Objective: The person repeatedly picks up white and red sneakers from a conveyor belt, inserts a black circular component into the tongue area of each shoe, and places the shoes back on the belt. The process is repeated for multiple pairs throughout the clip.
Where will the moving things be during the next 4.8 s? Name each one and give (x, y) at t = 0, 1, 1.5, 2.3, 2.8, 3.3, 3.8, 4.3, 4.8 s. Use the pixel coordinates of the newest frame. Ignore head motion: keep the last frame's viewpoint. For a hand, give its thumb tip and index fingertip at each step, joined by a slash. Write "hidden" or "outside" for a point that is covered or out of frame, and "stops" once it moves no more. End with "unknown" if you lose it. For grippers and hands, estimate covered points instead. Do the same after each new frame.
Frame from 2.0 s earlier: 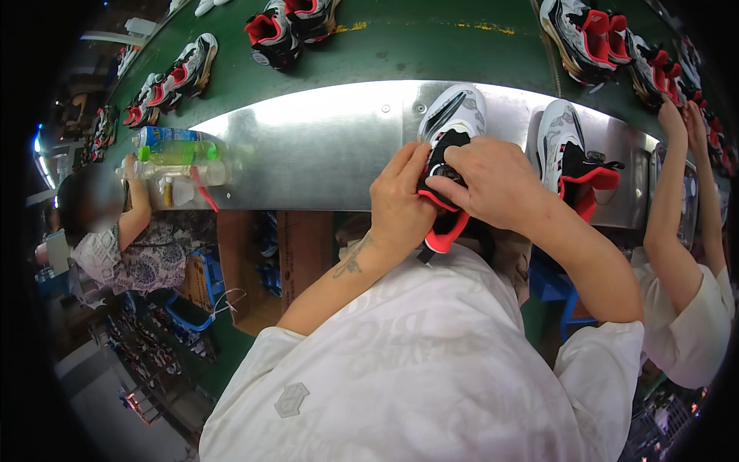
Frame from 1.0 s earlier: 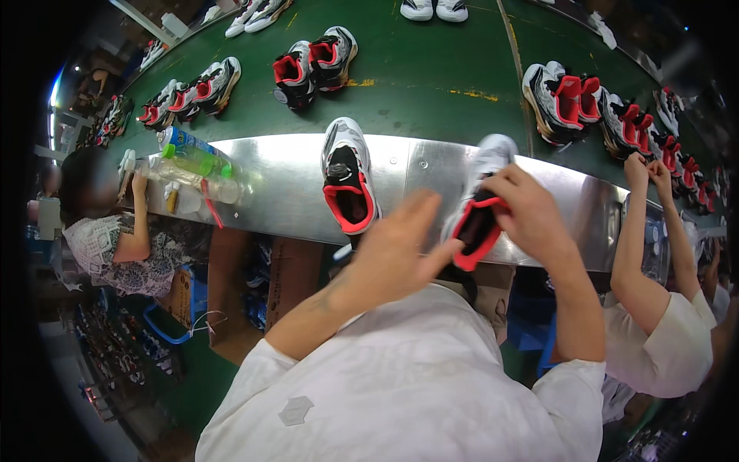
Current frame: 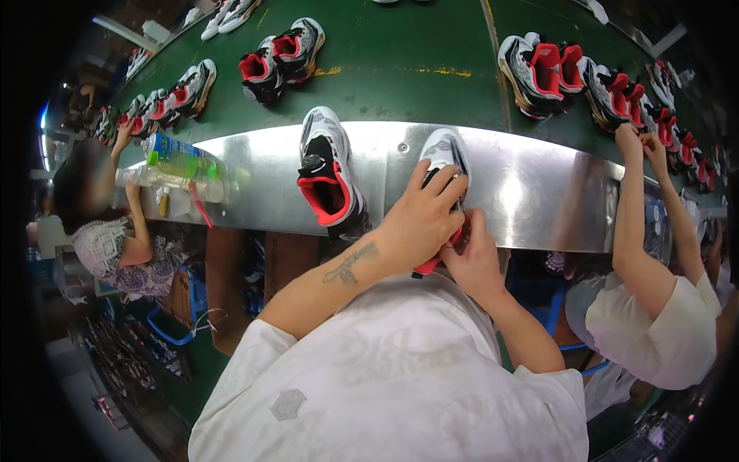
white, black and red sneaker: (442, 194) (442, 205) (445, 206) (445, 207) (448, 209) (452, 214) (454, 215) stops
left hand: (443, 230)/(457, 214) (430, 217)/(426, 200) (431, 224)/(431, 200) (432, 232)/(429, 199) (431, 233)/(428, 208) (433, 242)/(432, 206) (434, 247)/(435, 196) (434, 244)/(435, 208) (434, 245)/(435, 211)
right hand: (442, 237)/(459, 221) (435, 219)/(455, 210) (433, 222)/(455, 214) (436, 227)/(452, 213) (464, 242)/(467, 193) (470, 254)/(475, 238) (444, 240)/(464, 227) (451, 253)/(474, 242) (442, 238)/(469, 242)

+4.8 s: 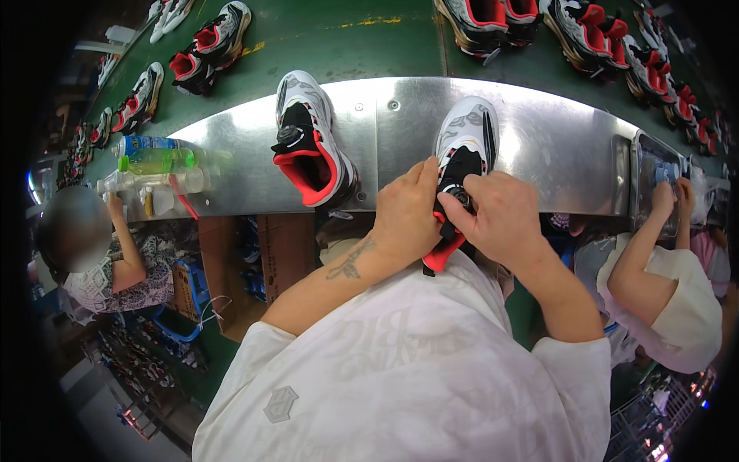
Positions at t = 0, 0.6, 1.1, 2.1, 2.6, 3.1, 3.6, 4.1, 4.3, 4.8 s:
white, black and red sneaker: (312, 141) (312, 141) (325, 127) (298, 13) (257, 26) stops
white, black and red sneaker: (461, 179) (435, 201) (435, 201) outside outside stops
white, black and red sneaker: (473, 21) (473, 21) (473, 21) (473, 21) (469, 11) (485, 102) (498, 146) (467, 148) (450, 144) (447, 155)
white, black and red sneaker: (520, 16) (520, 16) (520, 16) (520, 16) outside (566, 149) (599, 162) stops
left hand: (435, 209)/(433, 173) (283, 180)/(259, 159) (322, 148)/(313, 133) (298, 145)/(300, 130) (302, 145)/(305, 129) (472, 136)/(445, 121) (464, 165)/(447, 174) (476, 170)/(496, 146) (456, 181)/(468, 164) (442, 176)/(427, 131)
right hand: (444, 203)/(473, 205) (372, 175)/(381, 142) (355, 157)/(372, 128) (333, 62)/(330, 37) (498, 48)/(487, 23) (544, 211)/(545, 153) (492, 167)/(478, 157) (486, 183)/(500, 183) (474, 179)/(483, 180) (499, 176)/(496, 165)

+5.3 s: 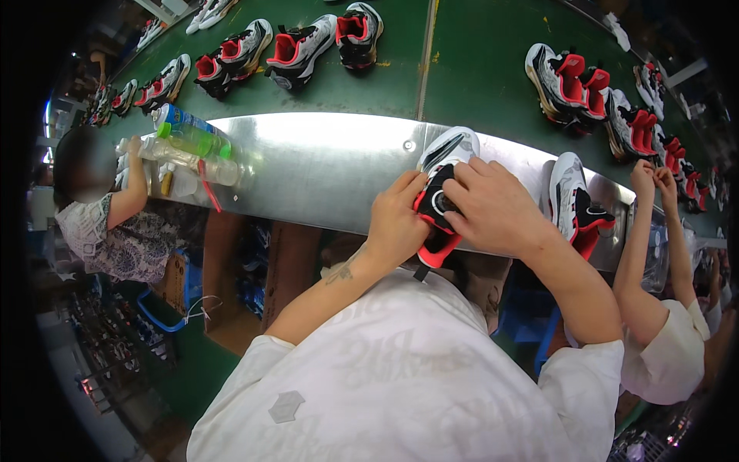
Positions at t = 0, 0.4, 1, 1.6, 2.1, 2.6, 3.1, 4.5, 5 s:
white, black and red sneaker: (442, 196) (445, 195) (447, 196) (447, 197) (448, 197) (343, 149) (347, 144) stops
white, black and red sneaker: (576, 208) (576, 208) (576, 208) (576, 208) (576, 208) (574, 216) (456, 188) (458, 199) (466, 207)
left hand: (425, 206)/(428, 176) (427, 207)/(432, 177) (428, 207)/(436, 176) (426, 209)/(437, 176) (426, 212)/(438, 180) (332, 165)/(332, 143) (428, 203)/(431, 200) (442, 214)/(445, 193) (451, 216)/(453, 196)
right hand: (436, 203)/(457, 197) (447, 214)/(465, 203) (444, 209)/(462, 199) (439, 208)/(461, 199) (435, 221)/(454, 198) (582, 220)/(577, 192) (446, 205)/(436, 196) (474, 213)/(463, 198) (461, 221)/(480, 211)

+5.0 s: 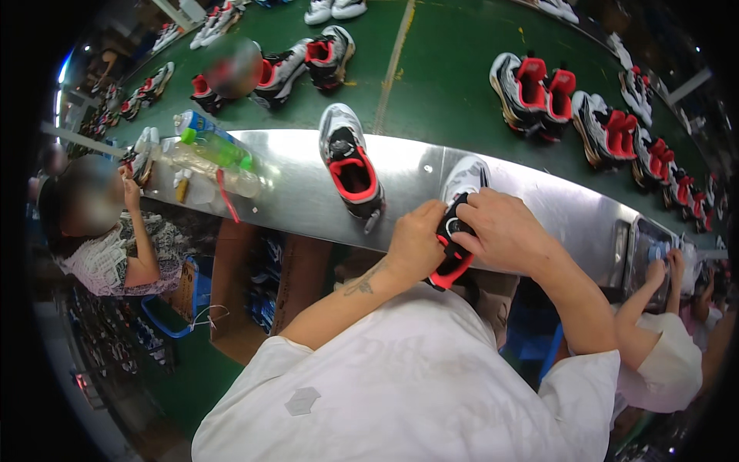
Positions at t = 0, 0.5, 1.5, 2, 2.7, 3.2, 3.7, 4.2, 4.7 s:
white, black and red sneaker: (350, 164) (350, 164) (350, 164) (350, 164) (350, 164) (350, 164) (393, 122) (417, 79) (417, 79)
white, black and red sneaker: (458, 222) (462, 222) (463, 224) (463, 224) (462, 224) (461, 222) (438, 107) (452, 74) (452, 74)
white, black and red sneaker: (518, 92) (518, 92) (518, 92) (518, 92) (518, 92) (518, 92) (518, 92) (496, 75) (539, 202)
white, black and red sneaker: (557, 100) (557, 100) (557, 100) (557, 100) (557, 100) (557, 100) (557, 100) (534, 79) (575, 220)
left hand: (445, 230)/(447, 212) (450, 233)/(449, 212) (451, 238)/(454, 211) (450, 241)/(454, 210) (439, 247)/(452, 211) (335, 195)/(339, 168) (353, 168)/(360, 155) (358, 176)/(367, 168) (436, 190)/(438, 173)
right hand: (453, 234)/(471, 225) (456, 237)/(470, 227) (458, 249)/(474, 241) (453, 241)/(469, 227) (461, 259)/(473, 212) (433, 293)/(428, 243) (424, 166)/(423, 148) (507, 121)/(508, 98) (518, 260)/(526, 226)

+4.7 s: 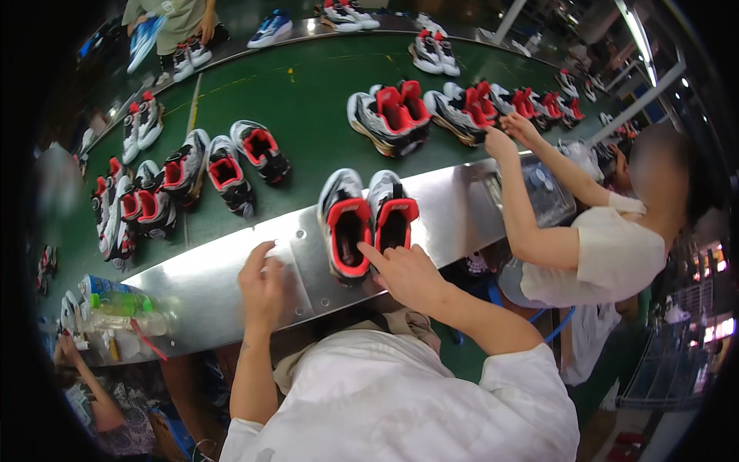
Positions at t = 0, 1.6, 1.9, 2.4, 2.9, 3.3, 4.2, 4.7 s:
white, black and red sneaker: (345, 225) (339, 257) (330, 269) (334, 268) (343, 266) stops
white, black and red sneaker: (393, 217) (414, 220) stops
left hand: (277, 261)/(274, 246) (346, 280)/(354, 265) (337, 275)/(300, 239) (339, 278)/(312, 252) (341, 285)/(331, 257) (342, 283)/(331, 257) (341, 286)/(330, 259) (344, 289)/(331, 258)
right hand: (381, 275)/(368, 244) (357, 277)/(366, 268) (378, 272)/(373, 265) (344, 277)/(351, 261) (348, 276)/(359, 261) (349, 281)/(358, 263) (351, 285)/(359, 267) (350, 287)/(365, 271)

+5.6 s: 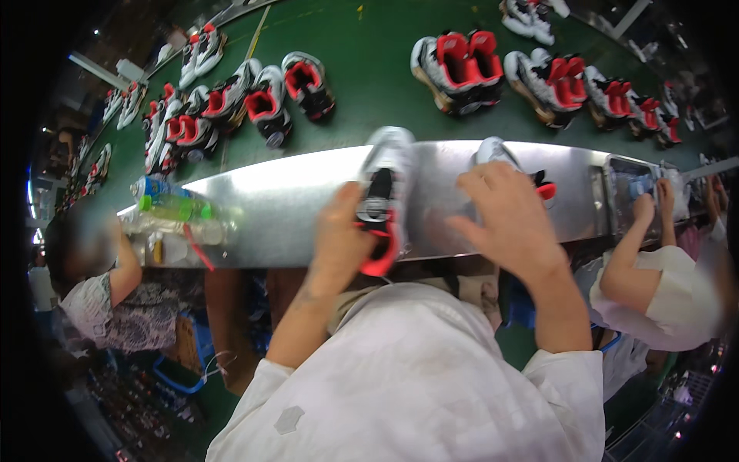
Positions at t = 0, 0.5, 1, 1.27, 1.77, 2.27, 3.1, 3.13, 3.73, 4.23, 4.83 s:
white, black and red sneaker: (381, 202) (308, 185) (308, 185) (308, 185) (308, 185) (308, 185) (308, 185) (308, 185) (308, 185) (308, 185) (292, 192)
white, black and red sneaker: (508, 179) (427, 201) (425, 212) (420, 210) (421, 212) (421, 213) (433, 211) (434, 211) (437, 211) (437, 216) (362, 186)
left hand: (364, 216)/(366, 190) (410, 229)/(397, 198) (427, 229)/(448, 202) (430, 240)/(436, 231) (416, 224)/(415, 200) (421, 226)/(415, 206) (419, 240)/(417, 203) (419, 241)/(417, 201) (423, 244)/(421, 201) (427, 242)/(418, 206) (328, 243)/(327, 201)
right hand: (467, 218)/(470, 193) (441, 211)/(420, 197) (430, 241)/(445, 192) (442, 239)/(448, 212) (431, 210)/(435, 202) (422, 214)/(442, 206) (428, 235)/(448, 216) (431, 236)/(448, 215) (443, 233)/(450, 213) (420, 219)/(453, 236) (377, 151)/(385, 119)

